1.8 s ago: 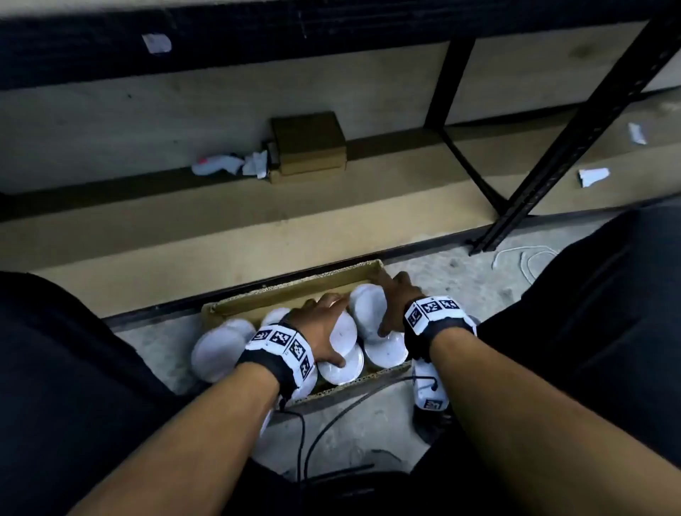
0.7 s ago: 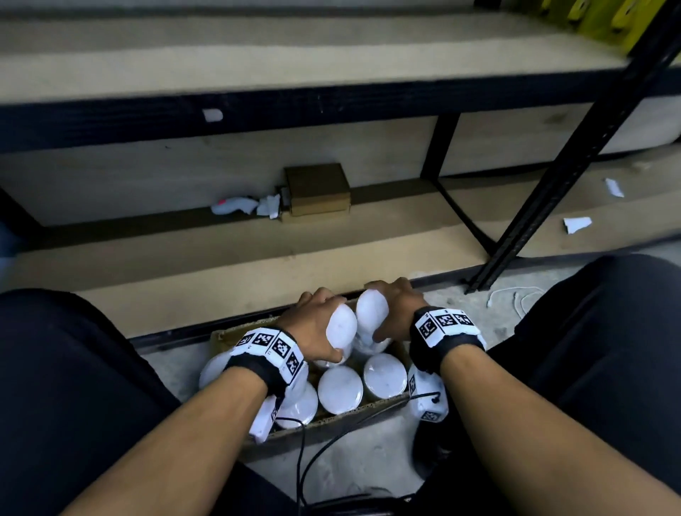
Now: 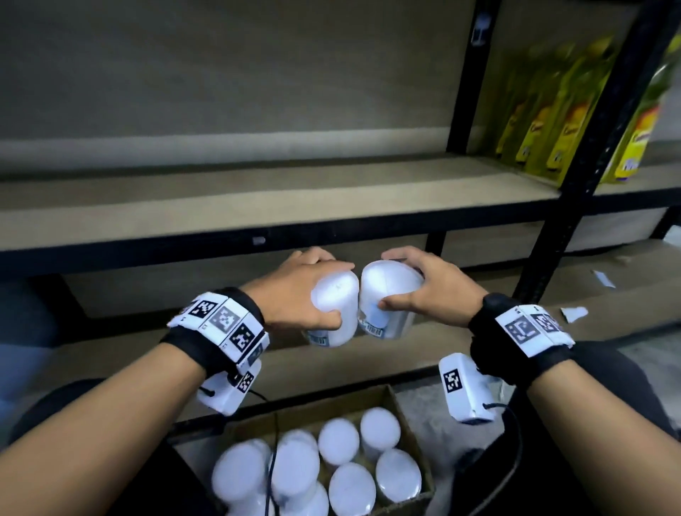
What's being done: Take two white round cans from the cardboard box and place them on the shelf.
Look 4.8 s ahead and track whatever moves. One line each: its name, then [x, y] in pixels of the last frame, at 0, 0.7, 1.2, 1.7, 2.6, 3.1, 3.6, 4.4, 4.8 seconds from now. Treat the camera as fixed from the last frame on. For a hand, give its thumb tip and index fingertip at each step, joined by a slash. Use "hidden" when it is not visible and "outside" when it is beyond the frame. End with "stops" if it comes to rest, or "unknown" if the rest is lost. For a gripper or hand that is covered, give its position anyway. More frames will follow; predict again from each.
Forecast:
white round can: [332, 309] [340, 187] [350, 194] [352, 196] [350, 189] [351, 179] [350, 170] [351, 162] [349, 159]
white round can: [387, 299] [400, 182] [402, 190] [404, 190] [401, 185] [396, 175] [391, 167] [387, 159] [388, 158]
left hand: [338, 319]/[354, 266] [351, 168]/[368, 130] [361, 174]/[373, 147] [358, 176]/[370, 155] [353, 159]/[366, 153] [355, 151]/[366, 147] [354, 146]/[363, 140] [356, 156]/[358, 134] [366, 172]/[369, 153]
right hand: [377, 305]/[381, 259] [386, 152]/[394, 142] [387, 161]/[396, 155] [392, 162]/[398, 156] [401, 161]/[393, 155] [398, 156]/[388, 147] [392, 150]/[384, 142] [401, 155]/[391, 136] [420, 178]/[407, 144]

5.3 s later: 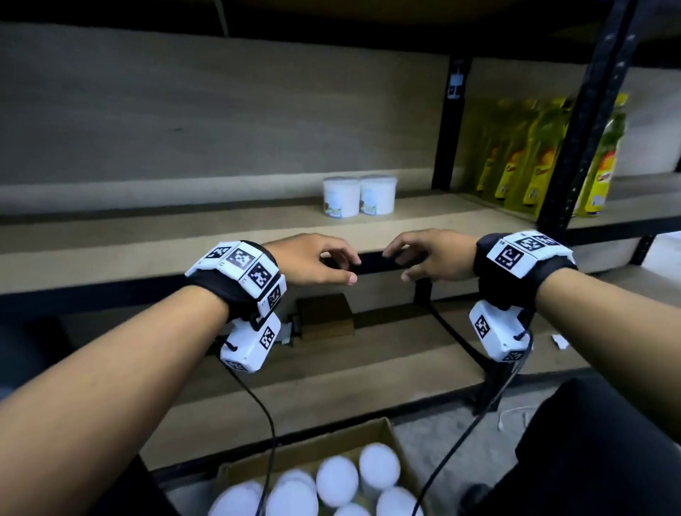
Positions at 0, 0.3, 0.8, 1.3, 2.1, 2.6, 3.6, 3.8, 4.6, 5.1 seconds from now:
white round can: [236, 502] [236, 502] [236, 502] [237, 506] [241, 514] [251, 498] [248, 320] [245, 279] [246, 222] [250, 230]
white round can: [292, 500] [292, 500] [292, 500] [278, 502] [279, 507] [292, 485] [310, 312] [310, 272] [302, 216] [305, 227]
left hand: [355, 277]/[360, 263] [328, 337]/[333, 319] [267, 460]/[274, 420] outside/[253, 457] outside/[256, 497] outside/[267, 468] [264, 319]/[280, 276] [263, 278]/[279, 238] [260, 215]/[272, 191] [266, 221]/[272, 205]
right hand: [402, 280]/[388, 257] [364, 338]/[353, 312] [309, 453]/[304, 404] outside/[275, 456] outside/[277, 479] [295, 514]/[289, 450] [308, 319]/[304, 278] [309, 273]/[306, 240] [295, 205]/[298, 190] [300, 212]/[300, 204]

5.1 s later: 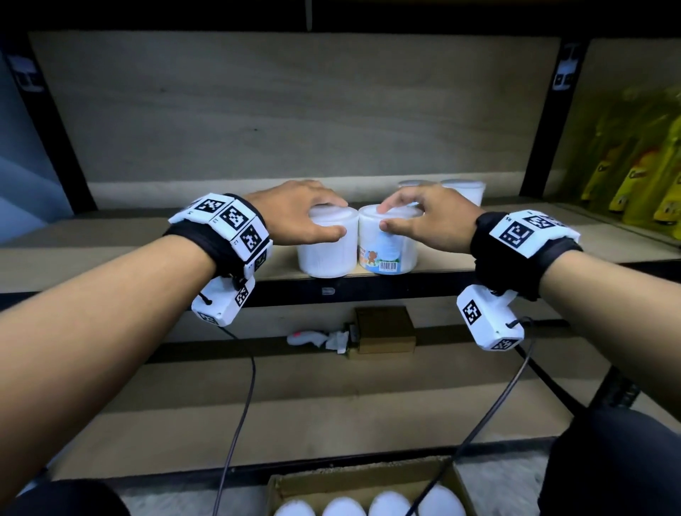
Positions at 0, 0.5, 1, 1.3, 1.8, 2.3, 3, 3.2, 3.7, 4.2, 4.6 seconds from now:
white round can: [328, 243] [328, 245] [328, 234] [325, 223] [332, 212] [332, 207] stops
white round can: [387, 240] [387, 241] [384, 233] [379, 222] [376, 212] [373, 206] stops
left hand: [343, 232]/[348, 212] [341, 222]/[349, 216] [339, 213]/[348, 208] [332, 204]/[343, 198] [340, 197]/[347, 189] [341, 192]/[346, 185] [340, 203]/[344, 181] [337, 199]/[345, 179] [380, 224]/[383, 216] [423, 361]/[421, 362] [411, 447]/[413, 447]
right hand: [380, 222]/[380, 213] [394, 221]/[382, 219] [392, 216]/[380, 211] [386, 209]/[376, 199] [380, 200]/[371, 192] [379, 195]/[369, 188] [388, 192]/[373, 178] [402, 191]/[386, 177] [431, 223]/[429, 210] [451, 354]/[452, 358] [431, 446]/[430, 434]

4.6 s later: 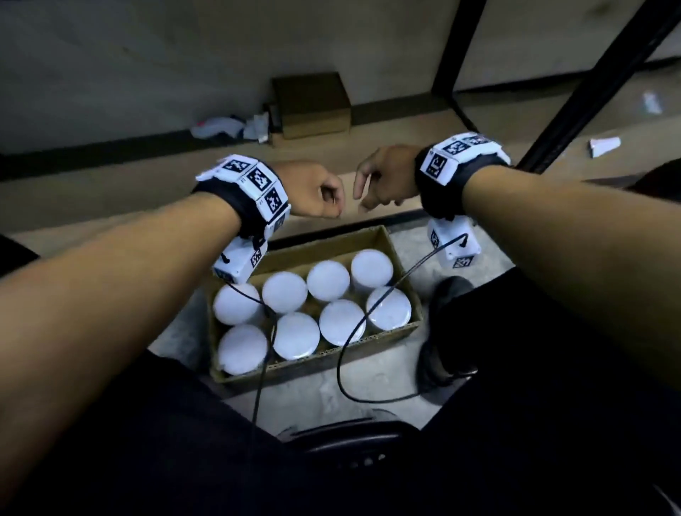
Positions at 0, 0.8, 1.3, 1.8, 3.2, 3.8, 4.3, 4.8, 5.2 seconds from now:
white round can: [328, 281] [339, 273] [340, 277] [338, 274] [113, 53] hidden outside outside outside
white round can: [371, 270] [362, 267] [360, 271] [359, 269] [255, 67] outside outside outside outside
left hand: [338, 214]/[341, 215] [358, 287]/[356, 253] [346, 297]/[341, 267] [343, 292]/[343, 266] [172, 84]/outside outside outside outside outside
right hand: [359, 211]/[360, 201] [358, 282]/[361, 237] [363, 287]/[358, 252] [364, 284]/[356, 246] [234, 79]/outside outside outside outside outside

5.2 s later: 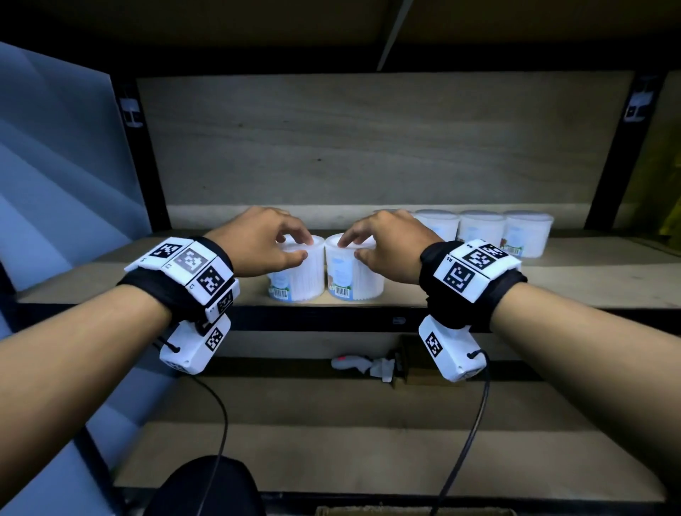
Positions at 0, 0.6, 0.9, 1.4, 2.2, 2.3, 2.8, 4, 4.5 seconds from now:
white round can: [297, 270] [298, 260] [299, 252] [304, 241] [310, 235] [309, 233] [313, 238] stops
white round can: [353, 268] [351, 258] [348, 250] [347, 239] [348, 233] stops
left hand: [304, 256]/[311, 247] [305, 245]/[310, 237] [305, 239]/[310, 230] [310, 229]/[314, 220] [316, 234]/[317, 214] [314, 232]/[317, 211] [339, 254]/[344, 239] outside outside
right hand: [359, 248]/[338, 244] [353, 242]/[336, 236] [350, 235]/[335, 227] [349, 226]/[336, 218] [371, 214]/[347, 205] [381, 220]/[360, 203] [440, 259]/[420, 237] outside/[496, 500] outside

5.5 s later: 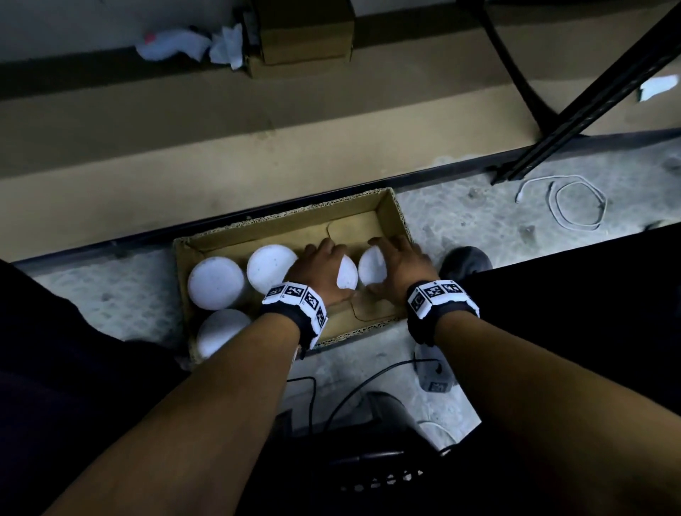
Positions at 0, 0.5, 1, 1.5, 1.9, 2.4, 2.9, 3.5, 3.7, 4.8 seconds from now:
white round can: [344, 275] [343, 278] [343, 265] [346, 229] [411, 104] hidden hidden hidden hidden hidden
white round can: [373, 267] [373, 270] [380, 261] [412, 222] [609, 61] hidden hidden hidden hidden hidden
left hand: [354, 296]/[344, 252] [343, 304]/[346, 255] [350, 289]/[351, 238] [355, 246]/[358, 169] [414, 129]/outside unknown
right hand: [370, 287]/[375, 241] [378, 292]/[374, 247] [370, 278]/[380, 228] [396, 233]/[409, 157] [475, 86]/outside unknown

